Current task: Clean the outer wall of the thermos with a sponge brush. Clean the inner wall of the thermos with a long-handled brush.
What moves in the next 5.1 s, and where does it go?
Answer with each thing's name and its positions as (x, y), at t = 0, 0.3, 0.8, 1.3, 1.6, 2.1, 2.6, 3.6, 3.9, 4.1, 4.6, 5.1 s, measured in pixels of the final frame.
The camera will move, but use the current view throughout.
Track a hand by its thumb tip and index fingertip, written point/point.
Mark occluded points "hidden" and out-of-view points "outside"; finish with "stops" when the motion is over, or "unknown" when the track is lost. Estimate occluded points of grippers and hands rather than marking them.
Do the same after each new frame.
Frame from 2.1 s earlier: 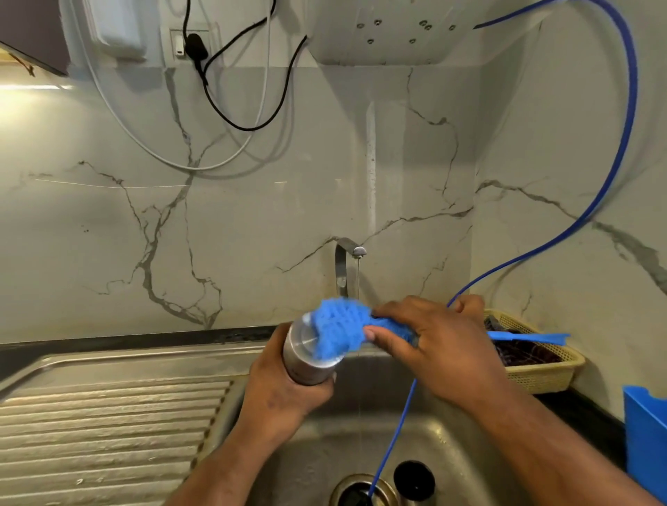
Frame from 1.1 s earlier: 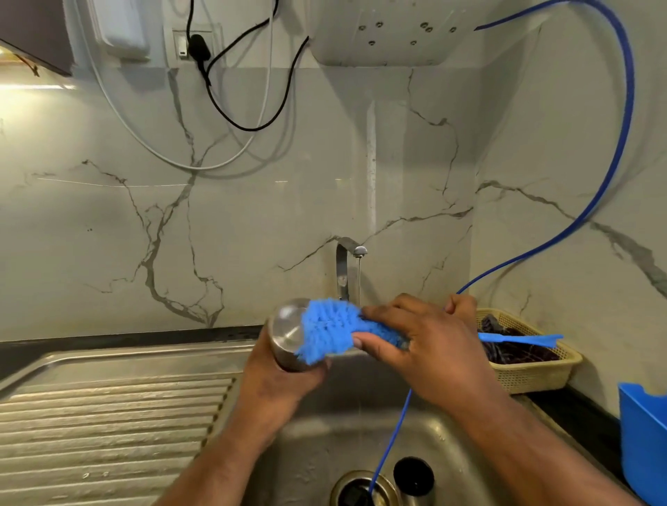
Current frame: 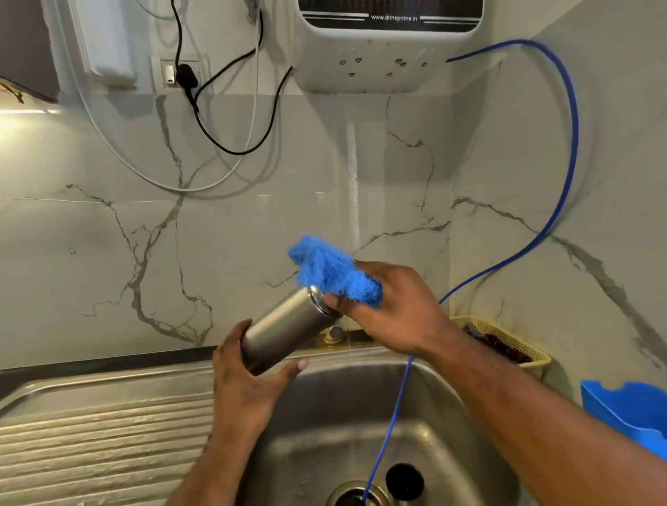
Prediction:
stainless steel thermos: (286, 330) (312, 372) (373, 404) (372, 408) (369, 405) (364, 406) (351, 402) (304, 379) (294, 387) (302, 387) (247, 375) (288, 385)
blue and white long-handled bottle brush: (370, 290) (371, 290) (631, 214) (647, 336) (658, 292) outside outside (422, 260) (412, 282) (413, 307) (361, 360) (371, 400)
left hand: (306, 364)/(251, 316) (344, 387)/(304, 342) (407, 435)/(363, 374) (405, 448)/(360, 374) (402, 443)/(359, 373) (398, 440)/(354, 371) (386, 433)/(342, 366) (323, 407)/(301, 355) (316, 420)/(305, 358) (321, 418)/(310, 353) (259, 414)/(260, 350) (284, 430)/(308, 364)
right hand: (327, 295)/(338, 293) (311, 333)/(319, 281) (630, 317)/(598, 277) (666, 435)/(598, 360) outside/(618, 331) outside/(623, 277) (653, 286)/(603, 249) (367, 304)/(346, 275) (378, 324)/(354, 320) (367, 353)/(339, 331) (392, 361)/(384, 367) (376, 406)/(385, 423)

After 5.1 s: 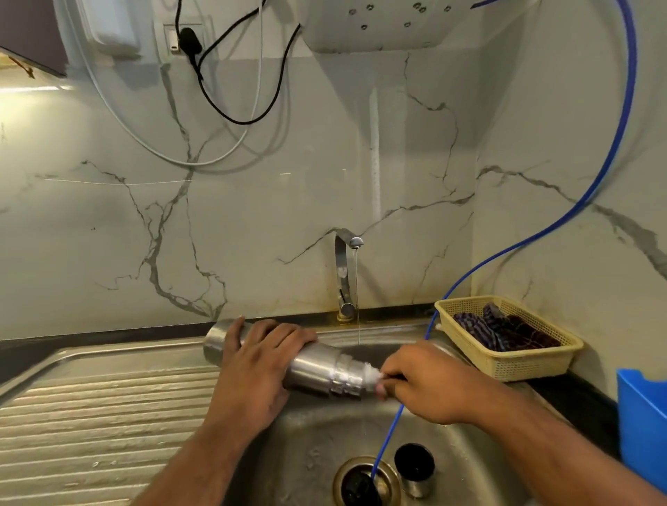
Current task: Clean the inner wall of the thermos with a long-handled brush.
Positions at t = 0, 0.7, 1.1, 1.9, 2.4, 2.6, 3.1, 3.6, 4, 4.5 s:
stainless steel thermos: (292, 361) (257, 344) (265, 349) (270, 349) (294, 357) (282, 352) (281, 349) (289, 359) (283, 361) (265, 355)
blue and white long-handled bottle brush: (375, 380) (345, 354) (345, 369) (351, 354) (363, 334) (365, 371) (364, 371) (369, 371) (359, 369) (357, 336)
left hand: (288, 405)/(311, 340) (263, 377)/(273, 322) (264, 385)/(281, 328) (271, 386)/(286, 326) (320, 392)/(305, 308) (299, 392)/(306, 329) (292, 387)/(305, 329) (306, 394)/(314, 329) (297, 394)/(306, 327) (286, 378)/(287, 316)
right hand: (381, 386)/(389, 404) (385, 343)/(387, 373) (372, 357)/(363, 378) (357, 350)/(359, 353) (390, 316)/(385, 305) (369, 346)/(373, 367) (367, 360)/(371, 389) (372, 359)/(373, 373) (363, 360)/(369, 385) (388, 325)/(391, 323)

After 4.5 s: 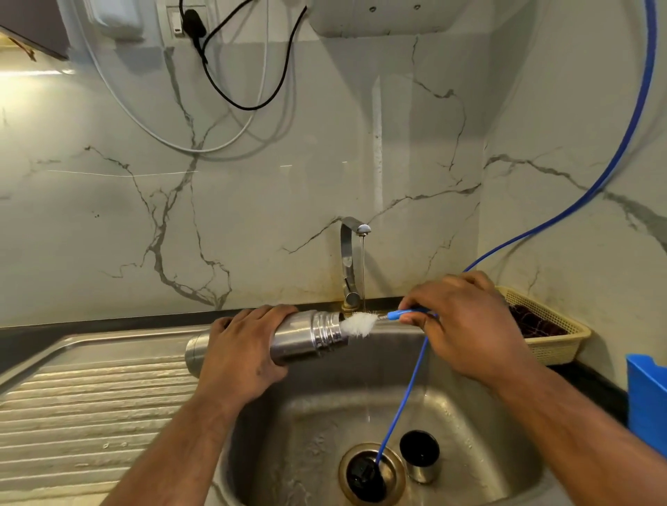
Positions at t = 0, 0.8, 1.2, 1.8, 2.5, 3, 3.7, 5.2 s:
stainless steel thermos: (274, 341) (287, 339) (293, 347) (295, 348) (267, 331) (272, 332) (263, 330) (301, 333)
blue and white long-handled bottle brush: (367, 322) (369, 350) (372, 346) (373, 336) (365, 314) (358, 325) (367, 324) (387, 329)
left hand: (295, 364)/(296, 302) (305, 371)/(314, 310) (312, 373)/(317, 307) (316, 371)/(318, 305) (281, 360)/(283, 300) (286, 361)/(289, 304) (278, 359)/(284, 303) (315, 367)/(324, 304)
right hand: (399, 311)/(401, 310) (370, 346)/(377, 355) (376, 332)/(384, 350) (377, 343)/(381, 340) (402, 304)/(414, 304) (387, 328)/(390, 319) (390, 323)/(406, 312) (381, 329)/(398, 341)

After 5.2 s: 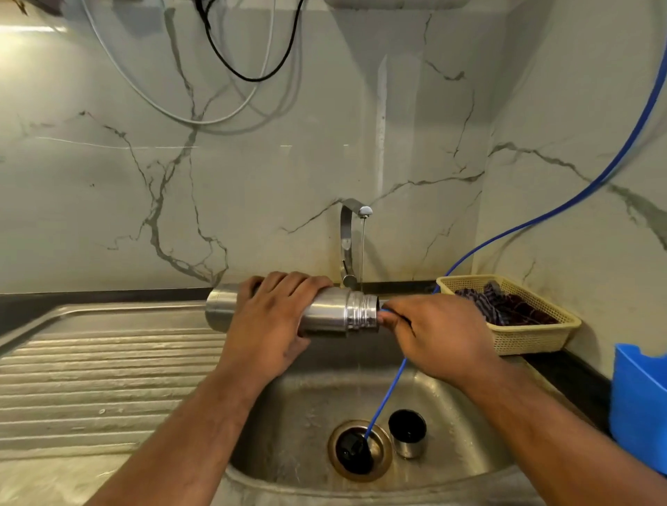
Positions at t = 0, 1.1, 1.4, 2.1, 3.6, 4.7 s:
stainless steel thermos: (298, 310) (265, 309) (286, 308) (292, 319) (313, 307) (273, 305)
blue and white long-handled bottle brush: (385, 310) (376, 294) (379, 327) (377, 330) (387, 292) (368, 312)
left hand: (311, 344)/(323, 283) (280, 340)/(280, 280) (289, 339)/(302, 282) (293, 350)/(305, 292) (339, 342)/(331, 257) (294, 337)/(300, 279)
right hand: (379, 309)/(395, 322) (407, 297)/(418, 291) (381, 310)/(401, 346) (375, 328)/(376, 329) (391, 287)/(395, 286) (370, 312)/(379, 318)

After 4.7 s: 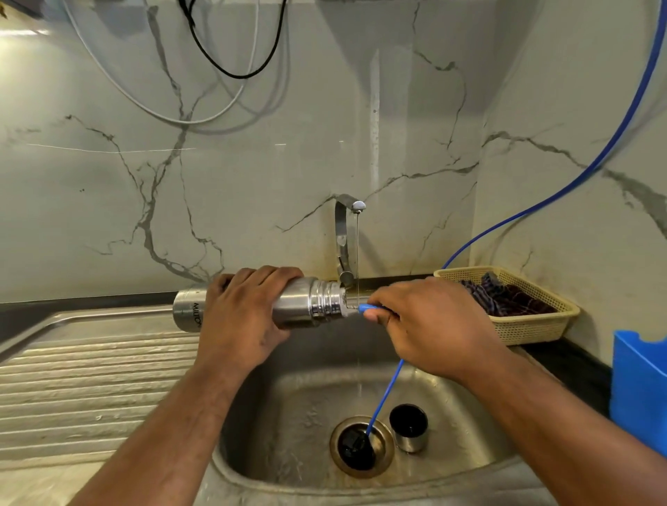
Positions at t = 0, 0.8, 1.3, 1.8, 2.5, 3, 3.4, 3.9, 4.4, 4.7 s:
stainless steel thermos: (267, 305) (265, 309) (281, 310) (292, 317) (272, 306) (289, 319) (271, 315) (260, 308) (252, 315) (276, 317)
blue and white long-handled bottle brush: (363, 308) (357, 313) (369, 315) (377, 333) (366, 282) (369, 300) (371, 293) (373, 285) (361, 285) (357, 308)
left hand: (289, 336)/(293, 277) (289, 341)/(297, 284) (307, 342)/(310, 282) (317, 357)/(323, 293) (302, 330)/(296, 266) (326, 338)/(319, 273) (304, 341)/(307, 276) (295, 337)/(296, 274) (287, 337)/(283, 279) (307, 348)/(312, 285)
right hand: (364, 308)/(374, 314) (370, 323)/(378, 311) (365, 317)/(366, 318) (374, 328)/(378, 346) (401, 279)/(395, 277) (376, 298)/(378, 306) (399, 283)/(395, 286) (402, 276)/(401, 275) (391, 279)/(394, 279) (370, 306)/(370, 299)

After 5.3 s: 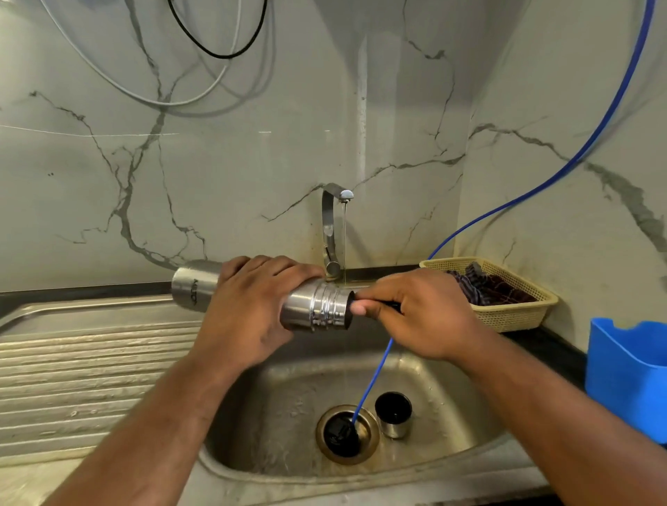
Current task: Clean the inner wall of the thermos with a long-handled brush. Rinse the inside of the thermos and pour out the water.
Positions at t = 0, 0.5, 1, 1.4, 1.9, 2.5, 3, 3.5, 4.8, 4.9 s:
stainless steel thermos: (267, 297) (236, 298) (271, 303) (270, 304) (201, 285) (227, 280) (371, 343) (414, 370) (396, 379) (388, 376)
blue and white long-handled bottle brush: (355, 304) (347, 290) (359, 293) (354, 298) (383, 266) (501, 194) (609, 179) outside outside outside
left hand: (296, 332)/(313, 271) (279, 329)/(288, 268) (302, 334)/(312, 271) (308, 334)/(318, 274) (235, 312)/(246, 258) (268, 298)/(242, 239) (421, 364)/(380, 301) (470, 372)/(422, 316) (448, 374)/(404, 321) (440, 365)/(395, 323)
right hand: (352, 299)/(348, 296) (368, 286)/(376, 291) (362, 294)/(368, 298) (363, 307)/(365, 304) (420, 260)/(412, 259) (573, 179)/(557, 178) outside/(653, 128) outside outside/(591, 195) (617, 253)/(540, 190)

